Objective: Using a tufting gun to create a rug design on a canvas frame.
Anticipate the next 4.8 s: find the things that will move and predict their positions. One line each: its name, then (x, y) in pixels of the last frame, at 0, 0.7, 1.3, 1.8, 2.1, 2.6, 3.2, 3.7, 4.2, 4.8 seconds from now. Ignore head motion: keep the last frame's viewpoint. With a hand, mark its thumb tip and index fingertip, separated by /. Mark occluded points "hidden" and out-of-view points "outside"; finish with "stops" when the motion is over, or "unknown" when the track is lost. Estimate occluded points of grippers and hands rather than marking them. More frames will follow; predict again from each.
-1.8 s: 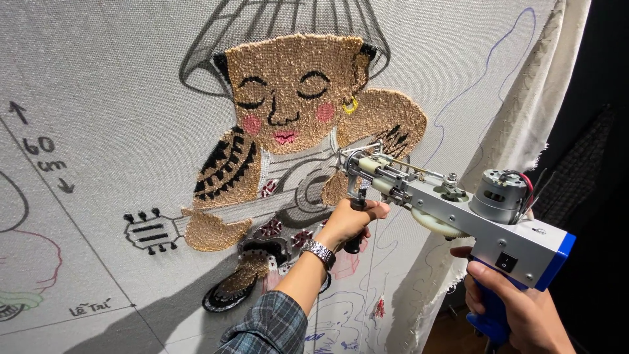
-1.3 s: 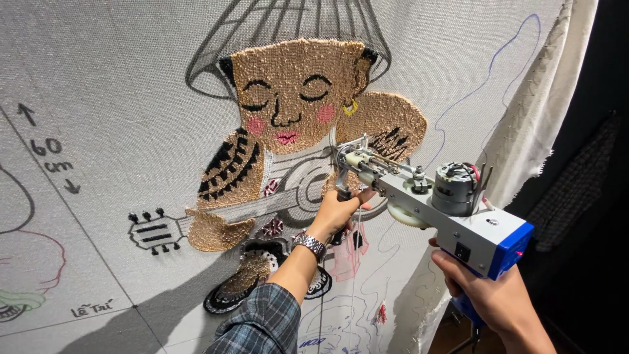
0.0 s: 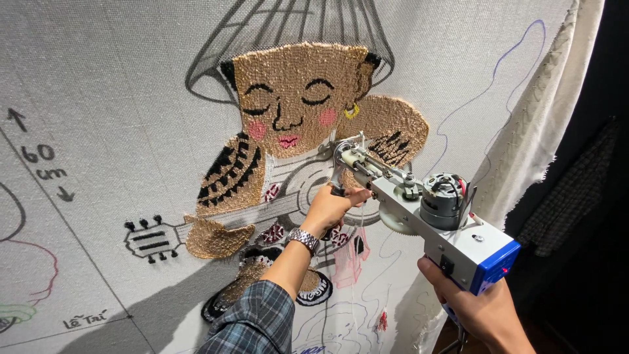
silver and blue tufting gun: (430, 221) (430, 223) (425, 225) (428, 224) (429, 224) (434, 223) (438, 225) (439, 224) (443, 224) (445, 223)
left hand: (369, 194)/(361, 201) (369, 192)/(362, 198) (367, 192)/(362, 200) (367, 191)/(360, 197) (368, 193)/(360, 199) (371, 190)/(359, 199) (369, 192)/(358, 194) (365, 190)/(362, 188) stops
right hand: (418, 262)/(435, 272) (417, 263)/(432, 261) (415, 271)/(435, 247) (413, 267)/(433, 263) (414, 267)/(429, 269) (416, 263)/(423, 273) (418, 268)/(424, 282) (417, 266)/(422, 271) (419, 261)/(418, 265) (422, 258)/(418, 264)

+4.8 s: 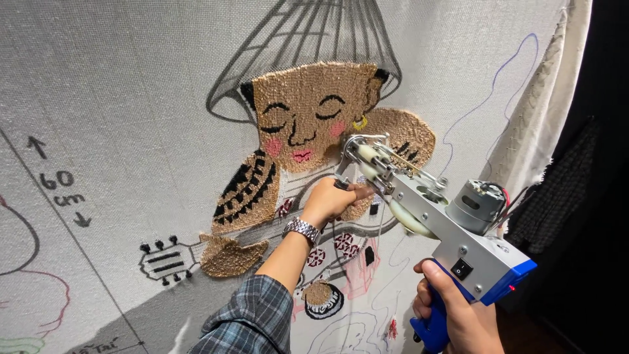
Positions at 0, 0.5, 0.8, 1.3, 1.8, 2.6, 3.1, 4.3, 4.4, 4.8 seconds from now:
silver and blue tufting gun: (448, 230) (491, 239) (517, 252) (522, 256) (513, 254) (495, 255) (493, 253) (453, 237) stops
left hand: (373, 194)/(366, 194) (400, 208)/(394, 205) (415, 217)/(415, 221) (371, 190)/(358, 183) (367, 200)/(365, 196) (403, 232)/(397, 237) (399, 239)/(393, 243) (376, 216)/(372, 218) stops
right hand: (428, 265)/(424, 271) (487, 289)/(473, 280) (519, 303)/(496, 288) (528, 307)/(501, 291) (521, 306)/(501, 291) (503, 304)/(496, 283) (500, 303)/(488, 288) (443, 279)/(446, 277) stops

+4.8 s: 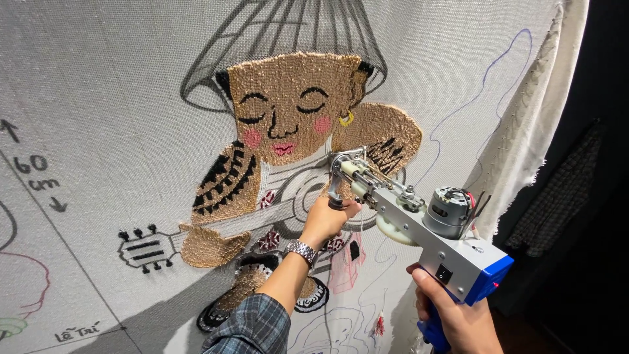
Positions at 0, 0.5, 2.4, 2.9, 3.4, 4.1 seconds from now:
silver and blue tufting gun: (431, 231) (433, 232) (401, 230) (401, 230) (405, 231) (428, 234)
left hand: (360, 207)/(354, 209) (362, 205)/(356, 207) (353, 193)/(349, 207) (351, 192)/(347, 206) (350, 191)/(344, 204) (351, 191)/(339, 201)

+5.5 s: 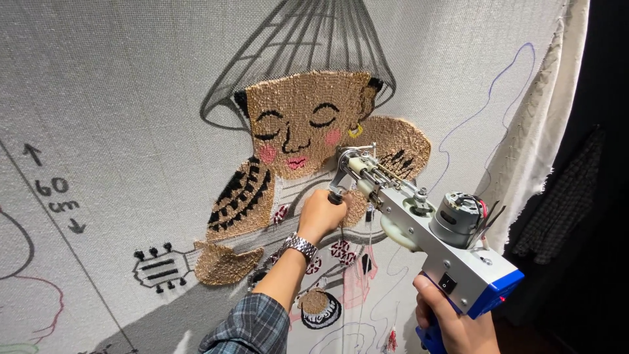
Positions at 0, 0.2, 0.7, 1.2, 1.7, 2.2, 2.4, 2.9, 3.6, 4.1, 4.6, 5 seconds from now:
silver and blue tufting gun: (434, 238) (436, 237) (439, 236) (444, 236) (445, 235) (464, 242) (490, 248) (509, 251) (511, 264) (500, 271) (489, 266) (488, 262)
left hand: (352, 196)/(337, 210) (351, 195)/(337, 208) (351, 191)/(338, 202) (352, 192)/(340, 203) (350, 190)/(339, 199) (375, 202)/(376, 201) (394, 212)/(392, 202) (406, 211)/(407, 214) (414, 229)/(410, 232) (406, 245)/(403, 248) (399, 249)/(393, 251) (397, 248)/(391, 251)
right hand: (417, 281)/(424, 282) (417, 279)/(424, 281) (418, 275)/(418, 281) (416, 275)/(413, 279) (419, 272)/(414, 278) (449, 287)/(439, 281) (484, 298)/(466, 286) (513, 304)/(475, 283) (521, 310)/(486, 293) (513, 306)/(472, 299) (512, 312)/(471, 303) (502, 308)/(475, 298)

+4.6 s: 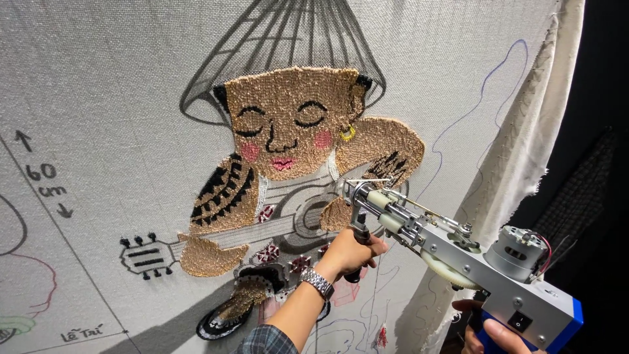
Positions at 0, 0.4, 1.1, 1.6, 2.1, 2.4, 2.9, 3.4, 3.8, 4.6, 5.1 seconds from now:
silver and blue tufting gun: (479, 267) (478, 264) (478, 263) (477, 261) (475, 257) (468, 254) (433, 254) (425, 252) (421, 250) (420, 249) (408, 256)
left hand: (387, 248)/(382, 250) (385, 247)/(380, 250) (386, 246)/(379, 247) (386, 245)/(379, 247) (387, 243)/(380, 245) (385, 237)/(377, 242) (371, 226)/(368, 231) (360, 218)/(355, 223) (359, 215)/(354, 218) (358, 212)/(352, 212) (354, 215)/(350, 217)
right hand: (500, 314)/(460, 304) (491, 309)/(465, 298) (493, 310)/(467, 298) (511, 299)/(462, 296) (488, 307)/(466, 295) (473, 305)/(462, 292) (433, 308)/(451, 267) (417, 300)/(430, 281) (413, 297)/(430, 278) (411, 297)/(428, 277) (413, 302)/(439, 260)

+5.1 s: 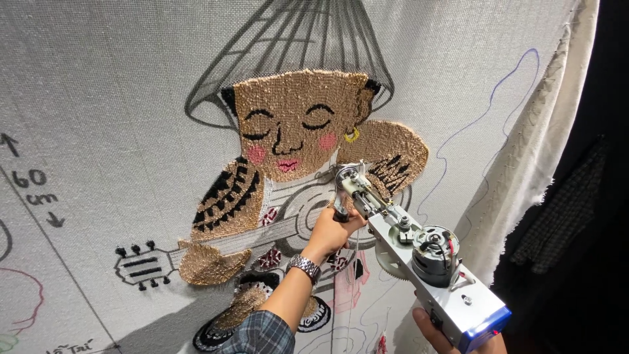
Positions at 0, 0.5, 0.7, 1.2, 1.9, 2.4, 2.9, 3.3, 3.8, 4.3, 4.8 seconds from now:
silver and blue tufting gun: (421, 264) (506, 279) (524, 288) (503, 279) (496, 271) (491, 267) (458, 260) (446, 257) (448, 256) (448, 258) (487, 262)
left hand: (365, 220)/(360, 222) (403, 240)/(404, 243) (413, 247)/(413, 250) (405, 251)/(401, 248) (398, 254)/(392, 254) (398, 253)/(393, 253) (388, 235)/(381, 239) (381, 228)/(373, 230) (381, 225)/(373, 226) (381, 223)/(370, 223) (394, 233)/(389, 236)
right hand: (427, 311)/(453, 268) (507, 332)/(494, 305) (530, 340)/(506, 312) (560, 314)/(489, 307) (506, 326)/(489, 306) (504, 322)/(486, 303) (453, 314)/(453, 295) (442, 309)/(449, 298) (444, 306)/(453, 291) (443, 309)/(451, 291) (488, 322)/(482, 298)

